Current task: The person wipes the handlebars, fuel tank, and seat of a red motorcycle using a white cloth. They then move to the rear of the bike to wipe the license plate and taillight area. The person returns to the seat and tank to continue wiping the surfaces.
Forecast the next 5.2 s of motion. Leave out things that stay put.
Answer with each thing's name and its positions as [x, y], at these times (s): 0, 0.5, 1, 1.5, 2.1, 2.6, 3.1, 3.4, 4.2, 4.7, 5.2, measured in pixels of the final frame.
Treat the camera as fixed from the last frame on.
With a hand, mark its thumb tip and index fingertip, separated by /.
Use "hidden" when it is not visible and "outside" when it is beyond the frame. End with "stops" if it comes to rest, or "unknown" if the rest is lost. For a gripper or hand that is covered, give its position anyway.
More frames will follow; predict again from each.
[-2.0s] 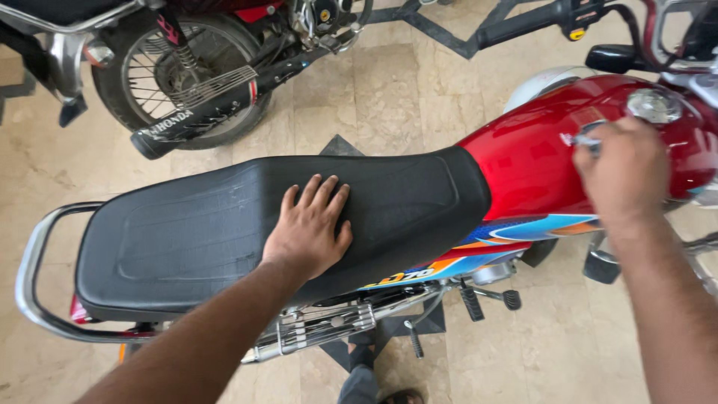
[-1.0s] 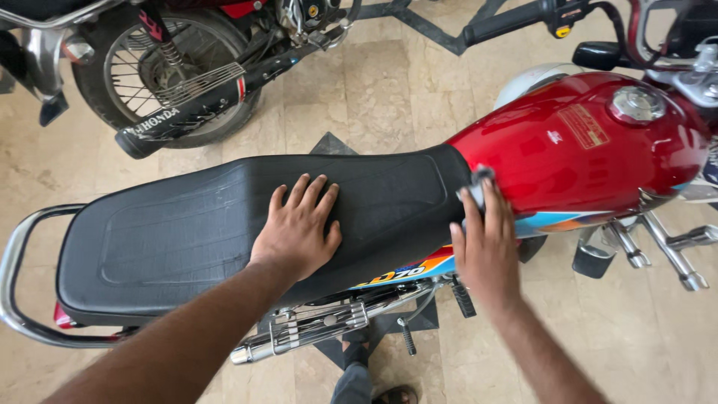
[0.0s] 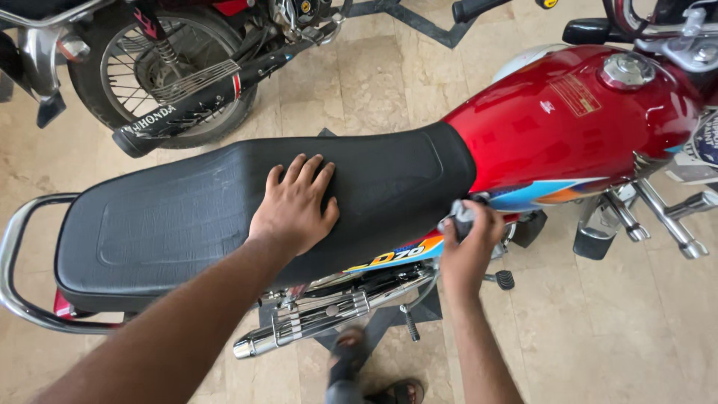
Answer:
white-grey cleaning cloth: [462, 217] [390, 263] [277, 239] [204, 238] [180, 254] [168, 220] [248, 294] [182, 322] [227, 296] [243, 294] [210, 309]
left hand: [332, 202]/[326, 164] [332, 203]/[323, 173] [191, 245]/[184, 205] [148, 236]/[135, 203] [158, 235]/[144, 198] [158, 234]/[146, 197] [158, 231]/[144, 194] [159, 226]/[145, 190] [161, 225]/[149, 193] [176, 317]/[166, 235] [166, 271]/[174, 232]
right hand: [445, 220]/[462, 201] [372, 261]/[396, 247] [287, 250]/[277, 230] [212, 265]/[204, 238] [198, 273]/[179, 251] [178, 246]/[163, 226] [242, 297]/[254, 267] [188, 331]/[176, 310] [225, 311]/[213, 295] [241, 303]/[239, 288] [216, 315]/[205, 300]

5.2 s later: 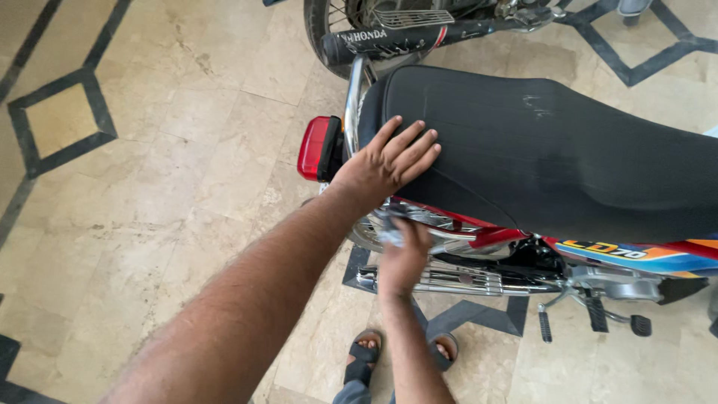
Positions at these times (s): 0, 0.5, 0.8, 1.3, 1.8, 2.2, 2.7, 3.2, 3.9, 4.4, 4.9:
white-grey cleaning cloth: [390, 230] [390, 236] [383, 241] [332, 192] [345, 211] [332, 139] [339, 113] [326, 110] [320, 112] [339, 124] [307, 130]
left hand: [395, 177]/[438, 146] [387, 192]/[439, 147] [365, 201]/[381, 154] [323, 267]/[324, 239] [310, 319]/[311, 303] [282, 336]/[287, 320] [236, 316]/[245, 299] [268, 275]/[273, 263] [259, 227]/[265, 219] [218, 203]/[228, 198] [197, 167]/[214, 165]
right hand: [390, 238]/[394, 220] [381, 239]/[388, 218] [370, 243]/[380, 222] [323, 224]/[330, 185] [341, 221]/[337, 204] [335, 171]/[334, 148] [332, 139]/[342, 112] [307, 134]/[331, 110] [297, 129]/[328, 117] [342, 128]/[350, 118] [268, 171]/[281, 156]

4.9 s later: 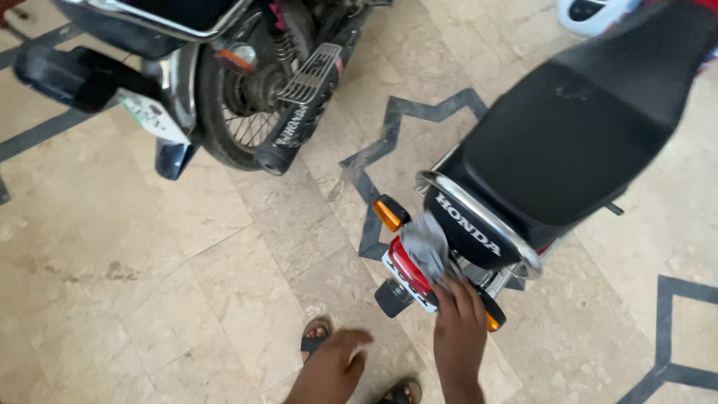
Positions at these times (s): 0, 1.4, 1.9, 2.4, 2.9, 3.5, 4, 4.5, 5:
white-grey cleaning cloth: [427, 244] [470, 297] [509, 265] [494, 273] [495, 270] [503, 247] [496, 276] [505, 282] [507, 262]
left hand: [359, 358]/[366, 341] [401, 322]/[431, 281] [416, 311]/[430, 283] [500, 284]/[481, 253] [508, 291]/[478, 266] [532, 300]/[487, 275] [531, 303]/[485, 279] stops
right hand: [441, 302]/[438, 281] [476, 323]/[485, 296] [525, 281]/[552, 253] [496, 284]/[518, 256] [501, 269]/[515, 244] [491, 256]/[518, 245] [491, 294]/[509, 278] [506, 290]/[513, 281] [481, 260]/[490, 251]

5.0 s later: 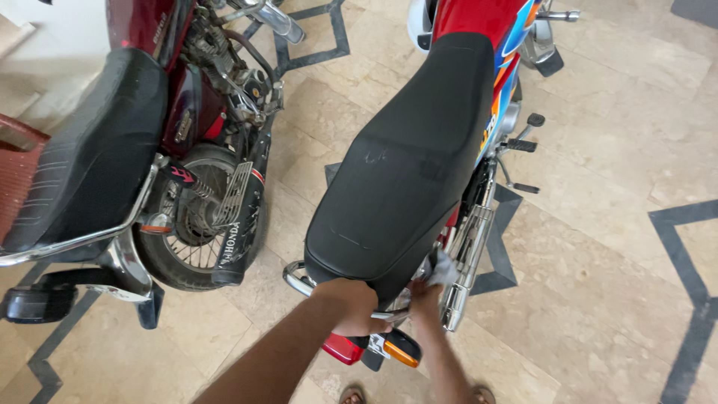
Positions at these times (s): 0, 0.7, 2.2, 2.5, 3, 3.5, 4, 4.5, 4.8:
white-grey cleaning cloth: [439, 270] [425, 288] [399, 301] [428, 268] [458, 279] [458, 226] [450, 229] [444, 289] [472, 222]
left hand: [388, 330]/[357, 321] [390, 328]/[358, 319] [390, 329]/[358, 323] [389, 328]/[357, 322] [388, 332]/[356, 324] [389, 334]/[358, 328] [385, 335]/[351, 326] [381, 319]/[384, 297] [454, 210]/[458, 164]
right hand: [412, 280]/[424, 266] [429, 293]/[440, 281] [399, 316]/[413, 292] [426, 277]/[440, 257] [460, 278]/[460, 272] [450, 230]/[457, 220] [441, 234]/[443, 219] [443, 244]/[432, 257] [496, 217]/[484, 219]

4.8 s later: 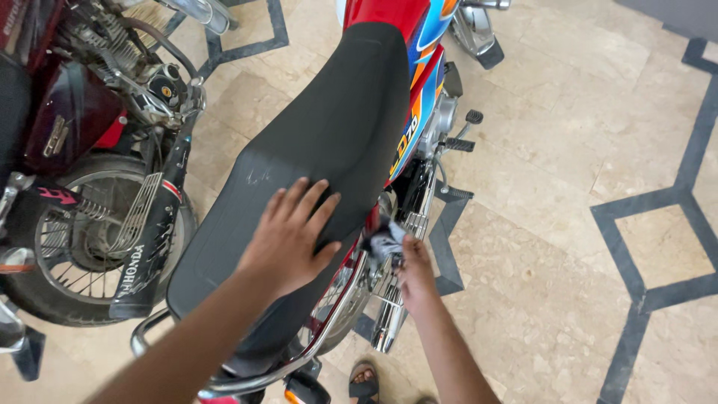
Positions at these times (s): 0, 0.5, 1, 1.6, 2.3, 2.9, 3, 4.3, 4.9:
white-grey cleaning cloth: [386, 241] [386, 207] [380, 225] [385, 236] [359, 217] [359, 195] [391, 159] [378, 204] [355, 282]
left hand: [332, 248]/[332, 194] [340, 236]/[349, 188] [331, 229]/[348, 188] [326, 229]/[345, 188] stops
right hand: [408, 236]/[400, 237] [386, 217]/[388, 213] [377, 233]/[387, 217] [378, 235]/[386, 225] [355, 228]/[362, 207] [363, 207]/[374, 173] [384, 174]/[396, 154] [380, 202]/[394, 186] [361, 280]/[375, 262]

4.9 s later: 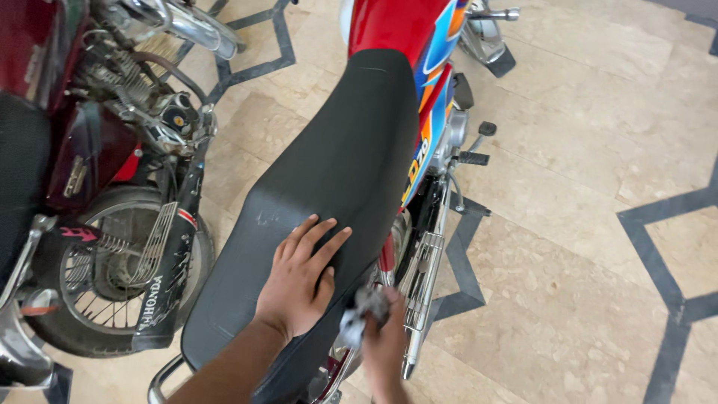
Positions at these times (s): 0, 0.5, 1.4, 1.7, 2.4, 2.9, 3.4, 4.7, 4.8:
white-grey cleaning cloth: [363, 313] [390, 195] [394, 204] [414, 188] [438, 171] [429, 158] [411, 160] [450, 72] [447, 76]
left hand: [329, 273]/[346, 228] [327, 275]/[343, 231] [379, 173]/[353, 157] [391, 163]/[358, 118] [392, 160]/[361, 116] stops
right hand: [370, 310]/[383, 290] [371, 202]/[380, 178] [386, 209]/[399, 196] [415, 180]/[415, 173] [435, 165]/[436, 162] [426, 149]/[430, 147] [407, 180]/[412, 156] [447, 94]/[450, 72] [443, 111]/[441, 84]

